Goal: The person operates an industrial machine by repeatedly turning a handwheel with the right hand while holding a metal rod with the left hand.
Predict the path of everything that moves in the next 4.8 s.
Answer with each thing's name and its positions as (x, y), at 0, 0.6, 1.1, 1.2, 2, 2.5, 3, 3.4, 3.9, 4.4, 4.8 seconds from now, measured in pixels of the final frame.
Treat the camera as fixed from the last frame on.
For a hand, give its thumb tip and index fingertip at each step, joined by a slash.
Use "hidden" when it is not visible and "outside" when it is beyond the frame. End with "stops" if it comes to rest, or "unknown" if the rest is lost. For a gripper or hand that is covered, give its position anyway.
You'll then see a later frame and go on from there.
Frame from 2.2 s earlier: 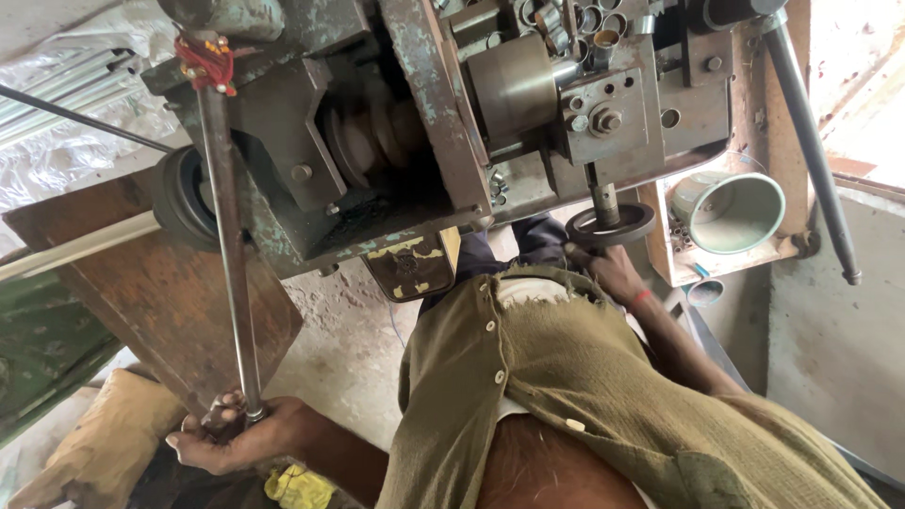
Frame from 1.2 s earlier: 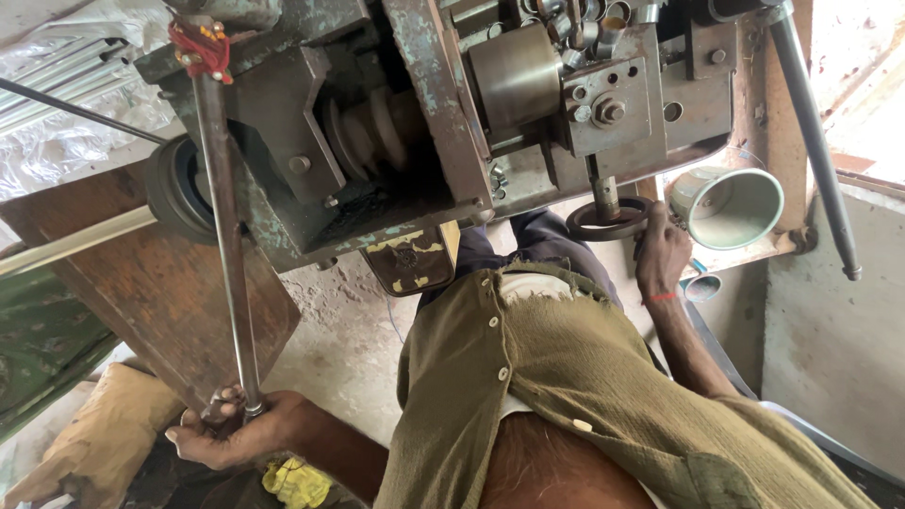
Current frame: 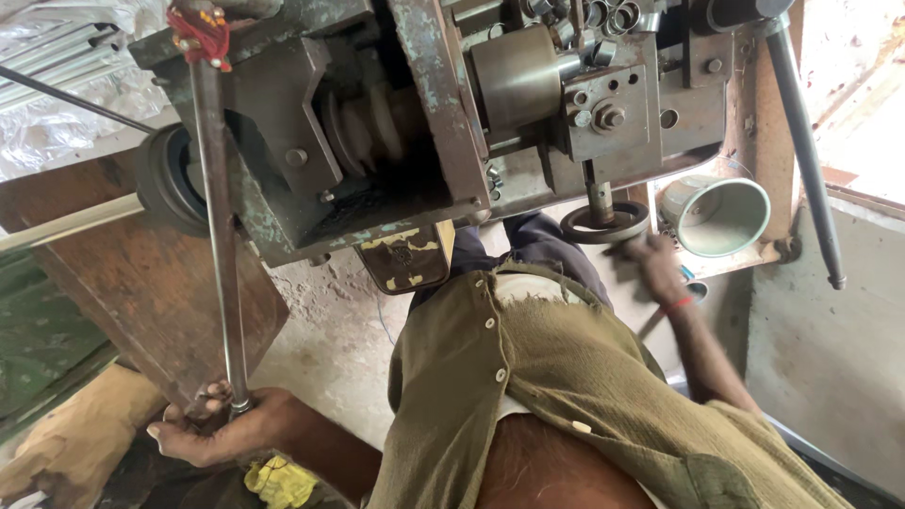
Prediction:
left hand: (200, 402)/(154, 428) (183, 433)/(175, 410) (202, 406)/(164, 429) (187, 416)/(151, 418) (181, 438)/(187, 411) (155, 444)/(170, 410) (158, 438)/(177, 408) (158, 446)/(174, 409) (156, 442)/(177, 407) (214, 409)/(169, 429) (173, 428)/(148, 413)
right hand: (618, 243)/(612, 231) (660, 217)/(623, 219) (666, 208)/(631, 243) (652, 213)/(626, 245) (598, 230)/(591, 225) (616, 226)/(615, 217) (664, 211)/(622, 220) (671, 205)/(631, 241) (560, 227)/(561, 227) (594, 226)/(593, 224) (602, 246)/(594, 236)

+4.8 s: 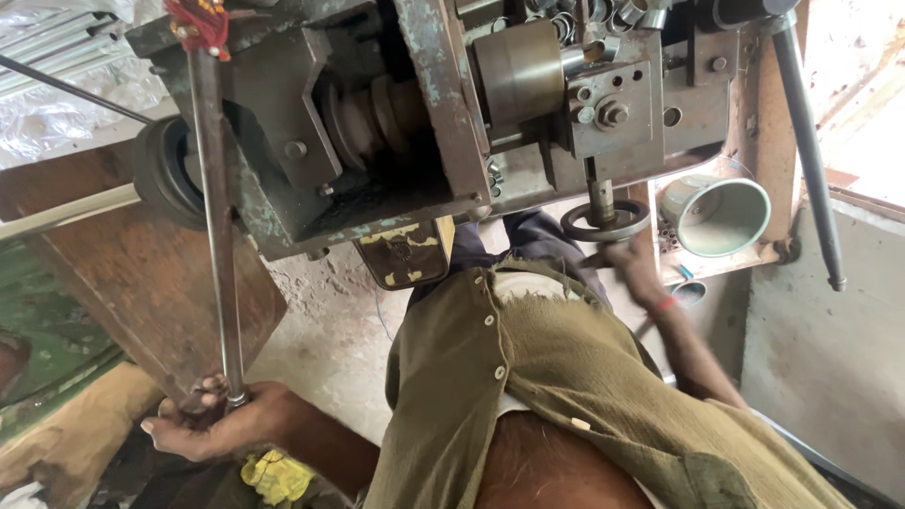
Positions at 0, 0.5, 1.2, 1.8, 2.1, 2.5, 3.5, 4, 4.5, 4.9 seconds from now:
left hand: (167, 425)/(143, 409) (159, 437)/(171, 402) (153, 434)/(175, 404) (152, 434)/(170, 400) (192, 419)/(180, 409) (148, 436)/(166, 401) (150, 436)/(171, 403) (201, 408)/(166, 415) (214, 391)/(168, 425) (193, 400)/(165, 408)
right hand: (602, 246)/(593, 236) (646, 223)/(613, 240) (675, 207)/(635, 241) (632, 239)/(615, 251) (600, 225)/(603, 225) (615, 241)/(603, 237) (666, 210)/(629, 243) (557, 230)/(563, 238) (568, 237)/(573, 243) (585, 247)/(583, 254)

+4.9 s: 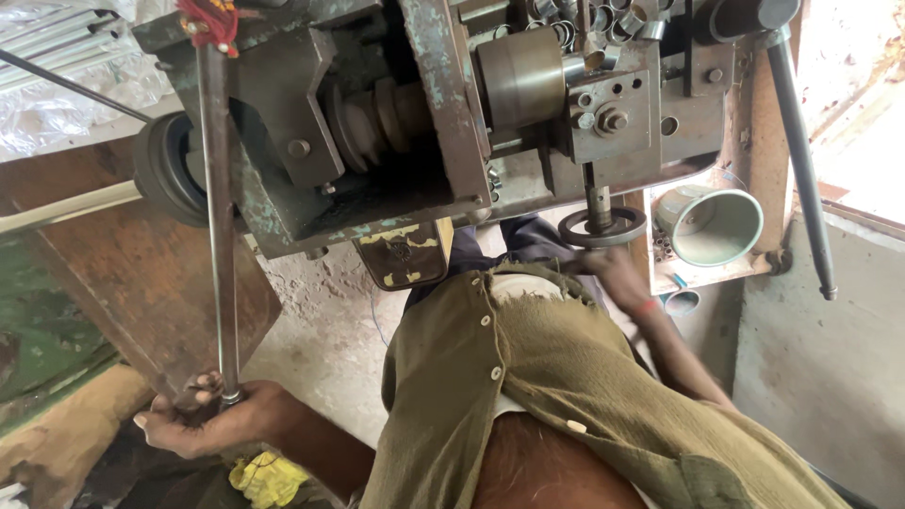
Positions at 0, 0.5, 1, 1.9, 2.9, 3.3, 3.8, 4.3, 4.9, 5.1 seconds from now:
left hand: (185, 398)/(156, 406) (137, 431)/(164, 404) (145, 438)/(164, 402) (153, 436)/(156, 401) (139, 429)/(163, 404) (144, 428)/(163, 407) (175, 413)/(150, 407) (143, 429)/(166, 397) (140, 429)/(162, 399) (141, 436)/(160, 401)
right hand: (580, 252)/(578, 259) (625, 230)/(600, 243) (664, 212)/(622, 231) (590, 260)/(578, 264) (614, 235)/(595, 255) (661, 214)/(621, 226) (622, 230)/(600, 254) (599, 261)/(588, 267) (599, 254)/(593, 242) (582, 239)/(579, 234)

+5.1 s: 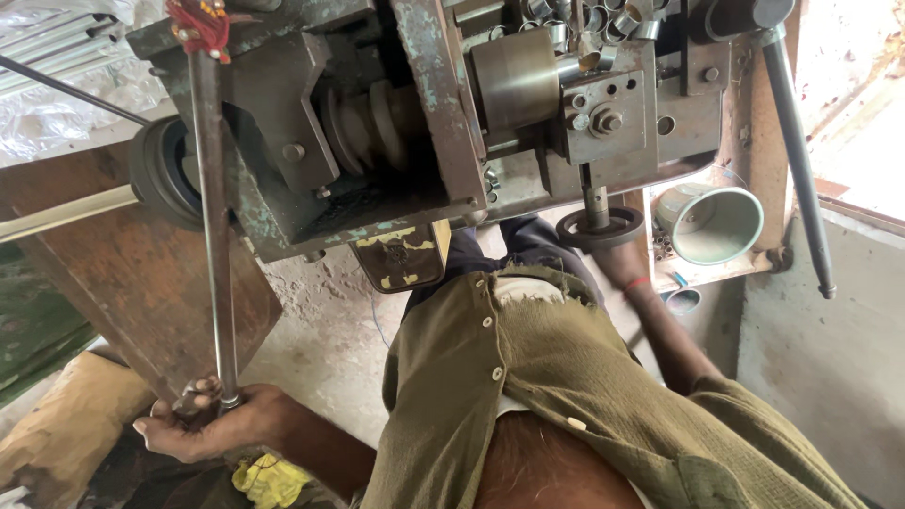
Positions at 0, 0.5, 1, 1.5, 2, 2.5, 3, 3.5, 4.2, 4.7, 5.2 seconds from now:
left hand: (142, 438)/(161, 401) (142, 433)/(164, 401) (149, 435)/(170, 402) (198, 404)/(154, 412) (134, 428)/(162, 400) (143, 432)/(165, 402) (145, 433)/(171, 404) (152, 434)/(169, 403) (206, 396)/(157, 425) (197, 392)/(154, 417) (147, 428)/(168, 403)
right hand: (582, 237)/(579, 232) (666, 211)/(626, 215) (665, 209)/(627, 241) (632, 238)/(620, 247) (584, 233)/(579, 235) (575, 249)/(571, 255) (666, 209)/(624, 215) (598, 240)/(597, 240) (600, 231)/(590, 224) (606, 231)/(607, 230) (660, 217)/(624, 216)

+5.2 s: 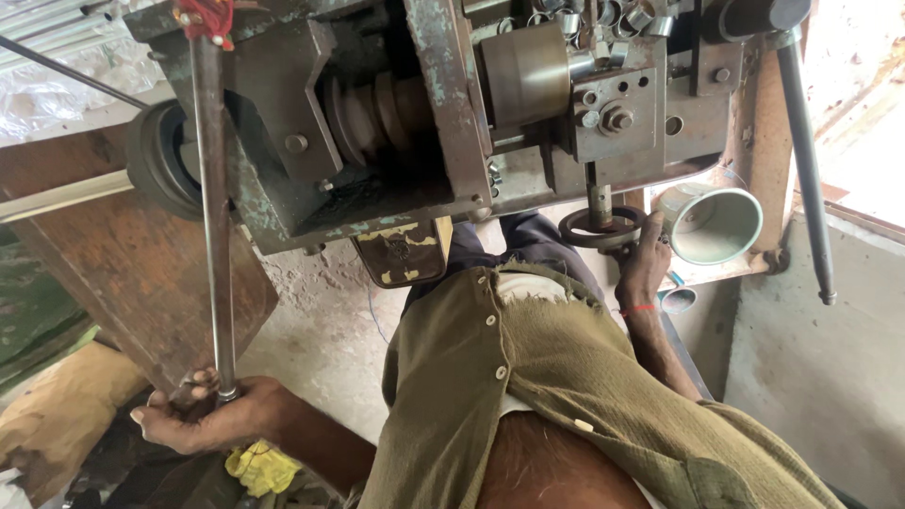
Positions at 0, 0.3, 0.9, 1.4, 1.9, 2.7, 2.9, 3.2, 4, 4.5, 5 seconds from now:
left hand: (140, 420)/(162, 395) (136, 426)/(162, 399) (137, 424)/(158, 388) (200, 400)/(159, 417) (129, 425)/(159, 395) (133, 427)/(158, 398) (137, 425)/(162, 396) (141, 428)/(164, 395) (158, 425)/(179, 392) (129, 425)/(160, 397) (136, 424)/(160, 399)
right hand: (662, 219)/(626, 217) (669, 214)/(627, 222) (556, 235)/(559, 231) (569, 239)/(586, 240) (629, 237)/(614, 228) (667, 213)/(625, 235) (670, 216)/(631, 249) (642, 225)/(615, 239) (607, 229)/(611, 213) (579, 236)/(582, 230) (665, 218)/(626, 216)

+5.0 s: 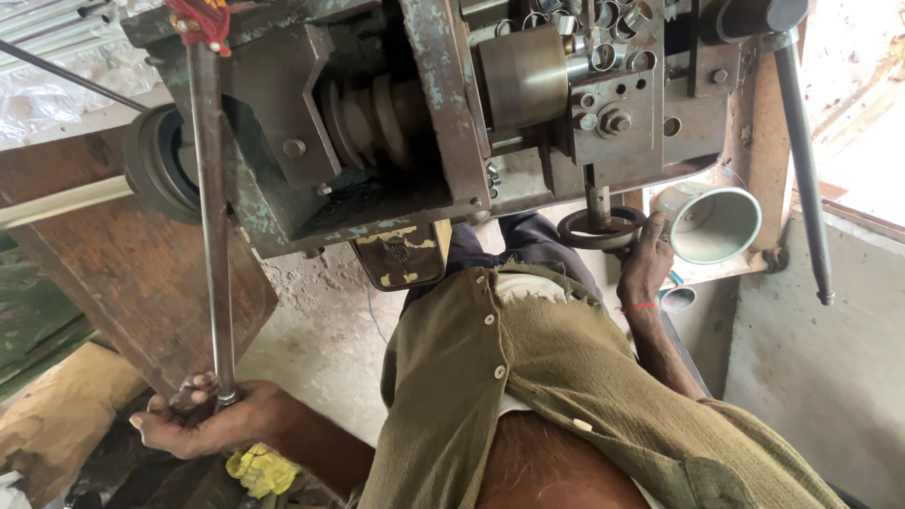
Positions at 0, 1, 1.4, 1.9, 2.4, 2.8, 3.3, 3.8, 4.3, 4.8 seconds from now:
left hand: (135, 425)/(159, 400) (141, 432)/(161, 395) (179, 426)/(160, 405) (136, 426)/(161, 397) (134, 428)/(158, 402) (136, 430)/(163, 402) (138, 433)/(161, 400) (167, 435)/(176, 407) (142, 441)/(160, 402) (136, 435)/(157, 403)
right hand: (664, 217)/(625, 216) (630, 241)/(617, 256) (606, 234)/(599, 221) (576, 238)/(573, 230) (670, 216)/(625, 222) (676, 213)/(633, 242) (598, 221)/(594, 223) (607, 232)/(591, 224) (601, 237)/(596, 232) (666, 222)/(625, 222)

